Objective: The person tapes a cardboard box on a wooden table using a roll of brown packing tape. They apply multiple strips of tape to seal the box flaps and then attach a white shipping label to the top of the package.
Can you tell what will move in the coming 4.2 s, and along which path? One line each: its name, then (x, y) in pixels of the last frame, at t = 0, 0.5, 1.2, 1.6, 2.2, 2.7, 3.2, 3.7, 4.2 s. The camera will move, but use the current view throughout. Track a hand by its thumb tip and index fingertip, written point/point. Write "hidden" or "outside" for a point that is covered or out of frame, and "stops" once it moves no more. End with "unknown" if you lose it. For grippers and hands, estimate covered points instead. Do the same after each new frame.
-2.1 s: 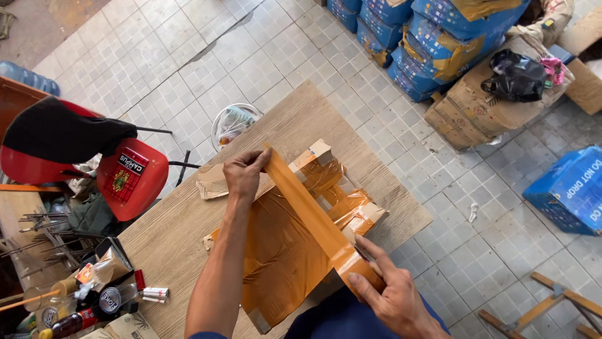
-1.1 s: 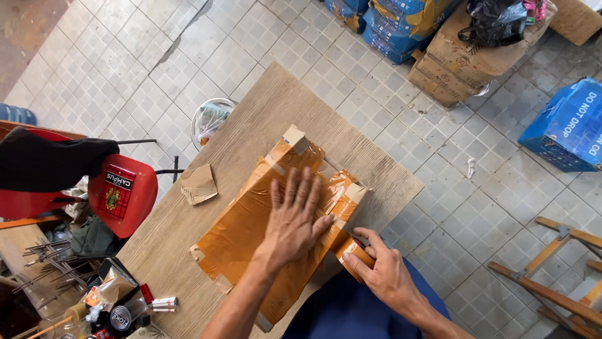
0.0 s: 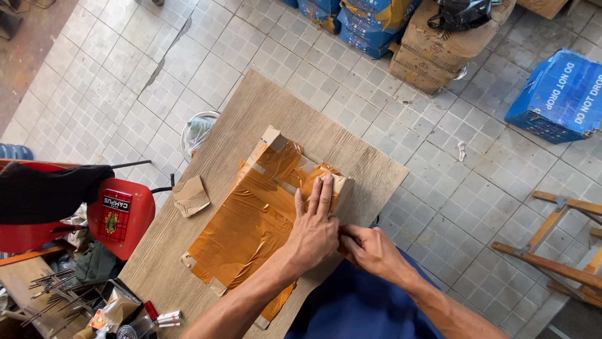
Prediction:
roll of brown packing tape: (348, 241) (365, 285) (363, 259) (343, 245) (348, 232) (342, 226) (349, 228) stops
left hand: (334, 232)/(328, 229) (330, 222)/(329, 209) (260, 172)/(245, 158) (297, 208)/(299, 187) (229, 163)/(236, 159) (238, 144)/(238, 148) (258, 147)/(244, 134) (336, 209)/(342, 183) (338, 214)/(337, 212)
right hand: (340, 236)/(344, 252) (363, 284)/(352, 283) (361, 246)/(350, 240) (347, 238)/(330, 222) (337, 240)/(340, 189) (329, 226)/(332, 199) (337, 235)/(354, 233) (329, 221)/(355, 227) (341, 227)/(344, 228)

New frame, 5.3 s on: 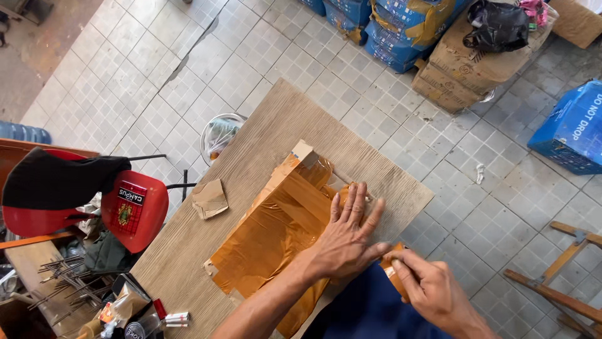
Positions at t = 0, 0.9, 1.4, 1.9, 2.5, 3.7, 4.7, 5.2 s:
roll of brown packing tape: (397, 269) (387, 265) (386, 272) (390, 274) (391, 267) (358, 165) (355, 169) (355, 169)
cardboard box wrapped in brown tape: (287, 237) (287, 237) (287, 237) (290, 241) (288, 243) (290, 248) stops
left hand: (389, 246)/(383, 199) (337, 245)/(334, 199) (345, 223)/(339, 183) (360, 209)/(342, 187) (370, 203)/(344, 189) (334, 221)/(322, 196) (340, 254)/(318, 218) (341, 257)/(328, 222)
right hand: (396, 264)/(386, 260) (385, 258)/(372, 257) (383, 265)/(371, 266) (388, 268)/(376, 267) (387, 259)/(376, 257) (355, 187)/(341, 170) (340, 202)/(343, 203) (329, 203)/(322, 213)

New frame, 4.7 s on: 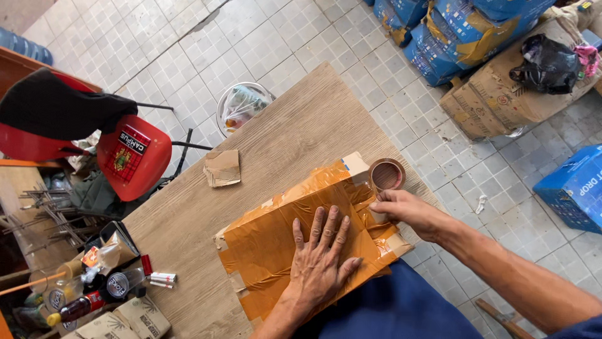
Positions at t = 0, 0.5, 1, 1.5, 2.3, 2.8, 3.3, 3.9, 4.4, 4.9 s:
white paper shipping label: hidden hidden hidden hidden (217, 283) (251, 273) (233, 282) (287, 290) (300, 248) (300, 254)
left hand: (361, 260)/(347, 218) (364, 263)/(358, 225) (363, 261)/(364, 223) (382, 253)/(381, 209) (394, 225)/(379, 177) (250, 275)/(233, 288) (225, 288)/(226, 293) (279, 279)/(274, 265) (316, 268)/(300, 234) (316, 261)/(298, 235)
right hand: (370, 206)/(373, 208) (362, 206)/(349, 213) (375, 232)/(369, 228) (380, 228)/(381, 226) (381, 199)/(367, 180) (426, 181)/(424, 174) (354, 235)/(353, 223) (298, 265)/(297, 255) (324, 212)/(326, 197) (394, 190)/(393, 190)

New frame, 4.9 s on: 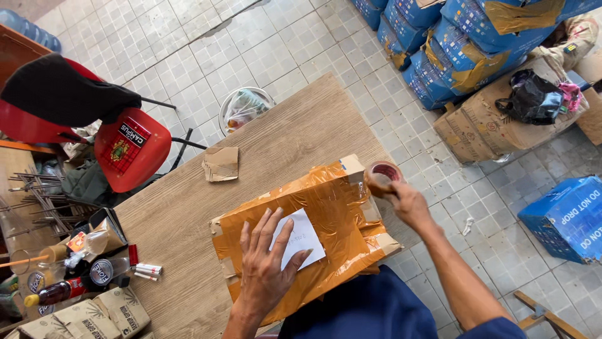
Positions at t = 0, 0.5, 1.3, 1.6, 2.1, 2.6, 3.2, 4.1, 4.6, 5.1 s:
roll of brown packing tape: (383, 178) (346, 232) (296, 248) (254, 246) (228, 258) (212, 258) (202, 240) (198, 251) (218, 285) (218, 285)
left hand: (309, 250)/(293, 222) (350, 252)/(341, 193) (316, 283)/(281, 222) (300, 255)/(276, 214) (263, 264)/(244, 241) (239, 255)/(234, 261) (246, 249)/(234, 256) (238, 239)/(230, 221) (283, 288)/(247, 241) (278, 293)/(249, 267)
right hand: (386, 196)/(385, 196) (382, 237)/(357, 221) (323, 223)/(327, 222) (317, 224)/(323, 226) (340, 207)/(346, 203) (339, 192)/(354, 170) (254, 256)/(259, 244) (280, 246)/(266, 237) (284, 284)/(262, 267) (310, 285)/(289, 259)

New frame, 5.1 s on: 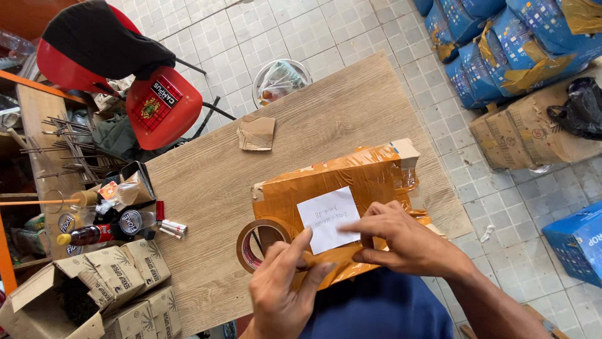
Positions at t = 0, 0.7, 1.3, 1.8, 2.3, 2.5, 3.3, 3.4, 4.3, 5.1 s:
roll of brown packing tape: (264, 246) (264, 246) (264, 246) (264, 246) (264, 246) (264, 246) (296, 235) (301, 235) (319, 229) (319, 244)
left hand: (330, 262)/(304, 232) (299, 201)/(282, 189) (296, 204)/(281, 185) (327, 215)/(320, 192) (343, 233)/(316, 196) (344, 242)/(316, 222) (310, 257)/(312, 253) (318, 258)/(317, 254) (339, 258)/(329, 252) (356, 276)/(331, 265)
right hand: (353, 261)/(335, 232) (355, 193)/(369, 190) (343, 187)/(345, 165) (352, 177)/(339, 167) (340, 227)/(348, 180) (337, 230)/(333, 190) (332, 252)/(328, 223) (340, 245)/(338, 235) (359, 257)/(366, 217) (358, 245)/(344, 199)

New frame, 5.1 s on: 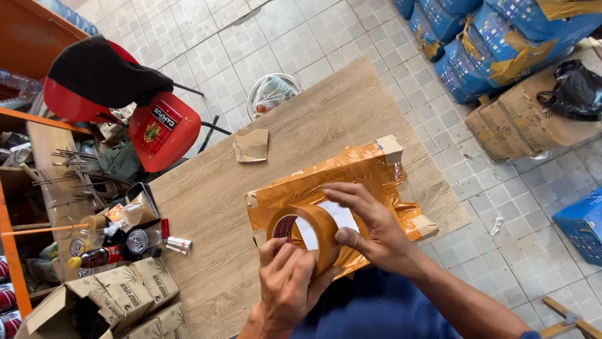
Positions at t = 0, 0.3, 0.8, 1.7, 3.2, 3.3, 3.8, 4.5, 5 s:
roll of brown packing tape: (304, 239) (307, 241) (322, 265) (253, 238) (243, 168) (236, 196) (250, 227) (252, 232) (252, 232)
left hand: (341, 267)/(317, 259) (348, 273)/(327, 257) (346, 293)/(328, 229) (288, 251)/(298, 238) (247, 155)/(247, 155) (268, 191)/(263, 186) (299, 256)/(275, 215) (348, 290)/(346, 291) (334, 291)/(329, 298)
right hand: (338, 235)/(324, 194) (340, 223)/(340, 227) (382, 205)/(381, 208) (313, 251)/(316, 244) (406, 246)/(395, 222) (421, 219)/(409, 202) (424, 244)/(417, 196) (378, 268)/(388, 239) (363, 262)/(377, 230)

